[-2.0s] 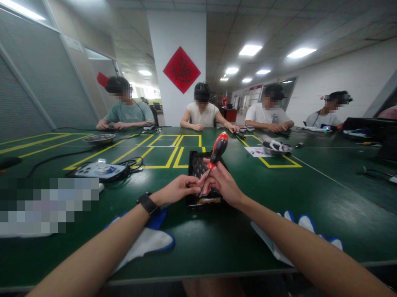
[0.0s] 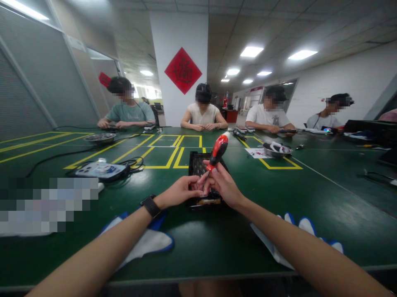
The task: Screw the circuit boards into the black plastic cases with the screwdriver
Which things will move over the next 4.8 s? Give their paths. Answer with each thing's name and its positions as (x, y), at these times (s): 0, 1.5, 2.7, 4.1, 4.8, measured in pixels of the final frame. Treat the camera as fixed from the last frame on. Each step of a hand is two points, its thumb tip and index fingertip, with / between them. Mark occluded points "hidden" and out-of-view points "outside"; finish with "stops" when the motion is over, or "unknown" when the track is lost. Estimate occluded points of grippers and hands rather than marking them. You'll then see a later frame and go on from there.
red and black screwdriver: (212, 165) (213, 167) (223, 162) stops
left hand: (205, 194)/(205, 191) (205, 191)/(203, 192) (203, 189)/(203, 185) (200, 180)/(197, 190) (198, 178)/(192, 188)
right hand: (214, 169)/(205, 162) (216, 168)/(207, 161) (228, 160)/(223, 153) (230, 163)/(225, 153) (227, 164)/(224, 157)

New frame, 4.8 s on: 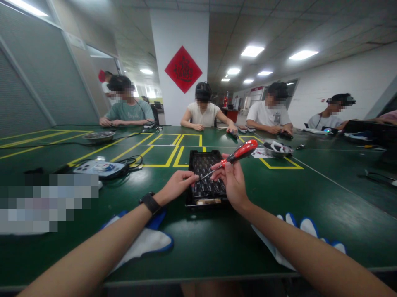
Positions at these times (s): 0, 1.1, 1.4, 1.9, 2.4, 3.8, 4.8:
red and black screwdriver: (226, 162) (216, 167) (215, 167) (217, 166) (218, 165) (238, 156) (235, 157)
left hand: (199, 177)/(192, 187) (192, 173)/(197, 198) (194, 175)/(198, 200) (194, 175)/(198, 200) (195, 176)/(198, 200) (197, 165)/(190, 172) (210, 177)/(207, 177)
right hand: (229, 162)/(225, 156) (218, 167)/(213, 164) (217, 167)/(212, 165) (218, 167)/(213, 164) (219, 166)/(214, 163) (235, 156)/(234, 156) (235, 156)/(233, 155)

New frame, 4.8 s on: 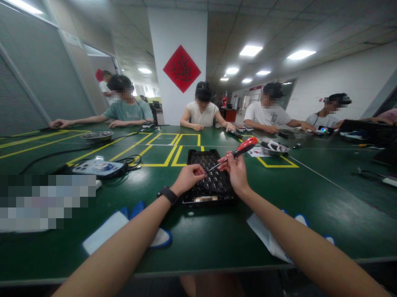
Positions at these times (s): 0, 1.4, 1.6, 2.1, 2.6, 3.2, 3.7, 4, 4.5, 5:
left hand: (207, 176)/(205, 175) (209, 168)/(210, 187) (208, 168)/(211, 187) stops
right hand: (231, 155)/(230, 154) (227, 157)/(224, 160) (226, 157)/(225, 159) (226, 158)/(223, 160) (227, 159)/(223, 160) (226, 159)/(223, 160) stops

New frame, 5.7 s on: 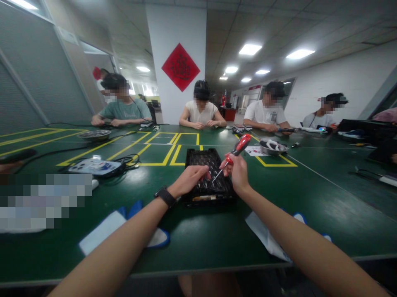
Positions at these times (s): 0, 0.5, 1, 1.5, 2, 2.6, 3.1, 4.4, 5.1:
red and black screwdriver: (231, 158) (221, 153) (220, 154) (215, 154) (213, 155) (212, 156) (213, 155) stops
left hand: (209, 168)/(211, 180) (215, 179)/(213, 182) (215, 181)/(214, 184) stops
right hand: (232, 155)/(228, 157) (222, 157)/(215, 154) (217, 161)/(213, 154) (214, 163)/(213, 162) (213, 165)/(207, 162) (213, 167)/(209, 163) (213, 166)/(210, 162) (214, 165)/(212, 161) (213, 165)/(213, 163)

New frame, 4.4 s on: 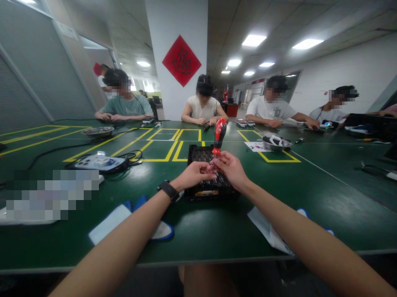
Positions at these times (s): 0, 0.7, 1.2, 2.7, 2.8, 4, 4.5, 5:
red and black screwdriver: (216, 150) (218, 150) (216, 151) (216, 151) (216, 151) (225, 150) (227, 156) (232, 156)
left hand: (217, 178)/(214, 176) (217, 178)/(216, 175) (217, 179)/(220, 177) (216, 179)/(214, 178) (217, 179)/(215, 179) (213, 169)/(214, 169) (208, 163)/(210, 161) (204, 173)/(206, 169)
right hand: (216, 160)/(215, 157) (215, 161)/(216, 159) (215, 162)/(213, 159) (216, 161)/(213, 159) (216, 161)/(212, 159) (222, 154)/(219, 147) (218, 159)/(221, 157) (227, 151)/(226, 153)

